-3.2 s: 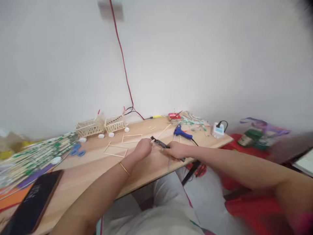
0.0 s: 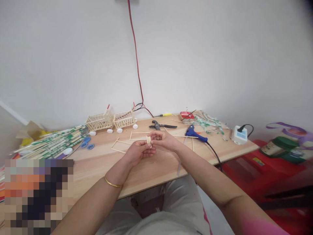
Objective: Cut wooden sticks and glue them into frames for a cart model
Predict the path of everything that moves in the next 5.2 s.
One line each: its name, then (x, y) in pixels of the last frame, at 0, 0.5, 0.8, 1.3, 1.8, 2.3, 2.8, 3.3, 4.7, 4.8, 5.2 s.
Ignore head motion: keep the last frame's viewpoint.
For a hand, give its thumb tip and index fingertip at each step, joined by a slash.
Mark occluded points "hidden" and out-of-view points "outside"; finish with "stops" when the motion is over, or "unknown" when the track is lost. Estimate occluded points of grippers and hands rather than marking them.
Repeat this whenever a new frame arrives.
bunch of short wooden sticks: (149, 140) (148, 140) (151, 141) (150, 142) (149, 142) (148, 143) (150, 144) (151, 145) (155, 148) stops
long wooden stick: (185, 136) (185, 136) (178, 133) (153, 139) (151, 130) (149, 131) (150, 132) (150, 133) (159, 139) stops
left hand: (152, 145)/(152, 145) (152, 144)/(152, 145) (154, 145)/(154, 147) (154, 146)/(155, 147) (153, 146)/(154, 147) (152, 144)/(153, 145) (154, 146)/(156, 146) (155, 147)/(157, 147) (159, 151)/(161, 155) stops
right hand: (150, 142)/(149, 138) (154, 137)/(152, 135) (181, 135)/(181, 136) (155, 138)/(157, 142) (152, 138)/(155, 143) (154, 142)/(152, 134) (153, 152)/(148, 140) (155, 154)/(149, 142) (154, 149)/(156, 150) stops

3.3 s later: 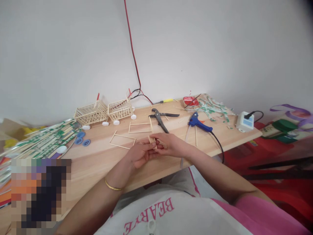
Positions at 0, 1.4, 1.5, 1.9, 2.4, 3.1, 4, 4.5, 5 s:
bunch of short wooden sticks: (152, 141) (157, 145) (156, 144) (157, 144) (155, 143) (152, 145) (160, 145) stops
long wooden stick: (151, 129) (162, 135) (162, 134) (163, 135) (165, 135) (165, 134) (167, 137) stops
left hand: (157, 144)/(160, 143) (162, 147)/(164, 151) (162, 147)/(164, 151) (161, 147)/(164, 149) (161, 144)/(164, 146) (150, 144)/(153, 141) (162, 147)/(159, 132) (162, 147)/(160, 133) (162, 147)/(161, 135)
right hand: (158, 151)/(150, 138) (157, 147)/(159, 147) (158, 148)/(158, 147) (158, 145)/(160, 147) (160, 142)/(160, 145) (162, 141)/(164, 143) (163, 146)/(164, 149) stops

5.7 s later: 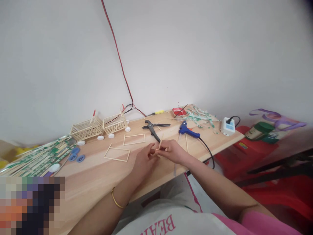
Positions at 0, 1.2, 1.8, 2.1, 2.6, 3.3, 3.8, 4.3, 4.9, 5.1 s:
black cutting pliers: (153, 128) (153, 128) (153, 128) (152, 128) (161, 128) (153, 146) (153, 147) (154, 147) (160, 151) (163, 152)
bunch of short wooden sticks: (155, 152) (153, 155) (143, 145) (142, 144) (136, 139) (138, 143) (140, 143) (140, 144) (149, 148) hidden
long wooden stick: (160, 145) (154, 139) (139, 132) (140, 131) (136, 127) (147, 136) (149, 137) (149, 136) (154, 142) (157, 143)
left hand: (157, 156)/(156, 144) (156, 153)/(158, 155) (145, 143)/(146, 144) (144, 143)/(145, 145) (138, 141)/(142, 141) (137, 147)/(142, 138) (137, 147)/(142, 138) (139, 147)/(143, 140) (148, 150)/(150, 151) (150, 154)/(152, 156)
right hand: (156, 152)/(159, 154) (152, 150)/(155, 152) (158, 139)/(158, 135) (153, 139)/(157, 123) (167, 141)/(161, 134) (157, 159)/(156, 143) (158, 160)/(156, 145) (158, 159)/(157, 147) (164, 159)/(171, 161) (165, 157)/(176, 165)

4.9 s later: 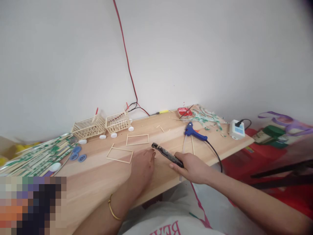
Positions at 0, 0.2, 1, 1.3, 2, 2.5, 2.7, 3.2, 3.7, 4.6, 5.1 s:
black cutting pliers: (166, 154) (169, 156) (169, 157) (168, 156) (167, 157) (167, 156) (168, 156) (168, 156) (168, 157) (174, 136) (168, 134)
bunch of short wooden sticks: (153, 150) hidden hidden hidden hidden hidden hidden hidden hidden (143, 142) (143, 140)
long wooden stick: (159, 145) (163, 146) (162, 148) (161, 148) (162, 147) (163, 147) (163, 147) (163, 147) (152, 150) stops
left hand: (153, 153)/(155, 154) (154, 156)/(156, 159) (153, 157)/(155, 157) (153, 156)/(154, 157) (152, 155)/(153, 156) (152, 154)/(153, 156) (152, 154)/(153, 156) (153, 154)/(154, 157) (153, 154)/(155, 156) (144, 143)/(145, 149) (146, 140)/(146, 142)
right hand: (171, 164)/(177, 165) (172, 161)/(182, 170) (168, 158)/(181, 170) (167, 157)/(181, 169) (166, 156)/(178, 170) (166, 155)/(179, 170) (166, 155)/(179, 169) (166, 155)/(179, 169) (166, 156)/(180, 169) (181, 125)/(181, 151) (174, 126)/(171, 148)

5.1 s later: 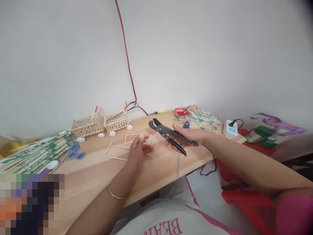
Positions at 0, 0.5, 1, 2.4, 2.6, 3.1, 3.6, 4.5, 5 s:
black cutting pliers: (166, 132) (165, 127) (166, 127) (166, 127) (166, 127) (166, 127) (166, 127) (166, 127) (168, 120)
bunch of short wooden sticks: (142, 138) (138, 138) (137, 139) (143, 146) (144, 146) (147, 143) (146, 145) (146, 143) (143, 140)
long wooden stick: (152, 145) (152, 145) (150, 145) (140, 137) (140, 136) (149, 136) (145, 138) (147, 137) (145, 134)
left hand: (145, 137)/(144, 140) (142, 138)/(142, 141) (139, 139)/(139, 139) (146, 143)/(147, 144) (147, 143)/(148, 144) (151, 145)/(153, 145) (150, 145)/(151, 145) (148, 144)/(149, 148) (145, 143)/(147, 147)
right hand: (172, 124)/(168, 146) (160, 132)/(170, 125) (157, 143)/(157, 144) (147, 150)/(146, 148) (147, 150)/(146, 149) (150, 144)/(150, 144) (151, 153)/(147, 142) (168, 136)/(170, 123) (172, 133)/(167, 128)

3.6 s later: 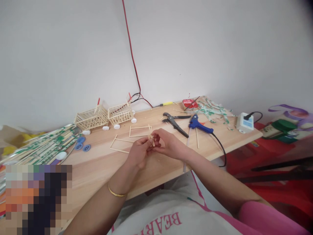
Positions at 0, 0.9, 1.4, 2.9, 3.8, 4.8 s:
black cutting pliers: (173, 121) (172, 120) (175, 113) (165, 142) stops
bunch of short wooden sticks: (151, 139) (151, 137) (147, 133) (149, 138) (150, 139) (153, 141)
long wooden stick: (150, 133) (153, 132) (150, 129) (156, 132) (158, 134) (160, 137)
left hand: (155, 139)/(156, 139) (153, 138)/(154, 142) (150, 137)/(152, 141) (150, 141)/(154, 140) (152, 143)/(155, 144) (154, 143)/(157, 146)
right hand: (156, 147)/(152, 136) (174, 130)/(176, 116) (179, 127)/(173, 121) (176, 154)/(168, 145) (175, 152)/(170, 143) (172, 151)/(176, 148)

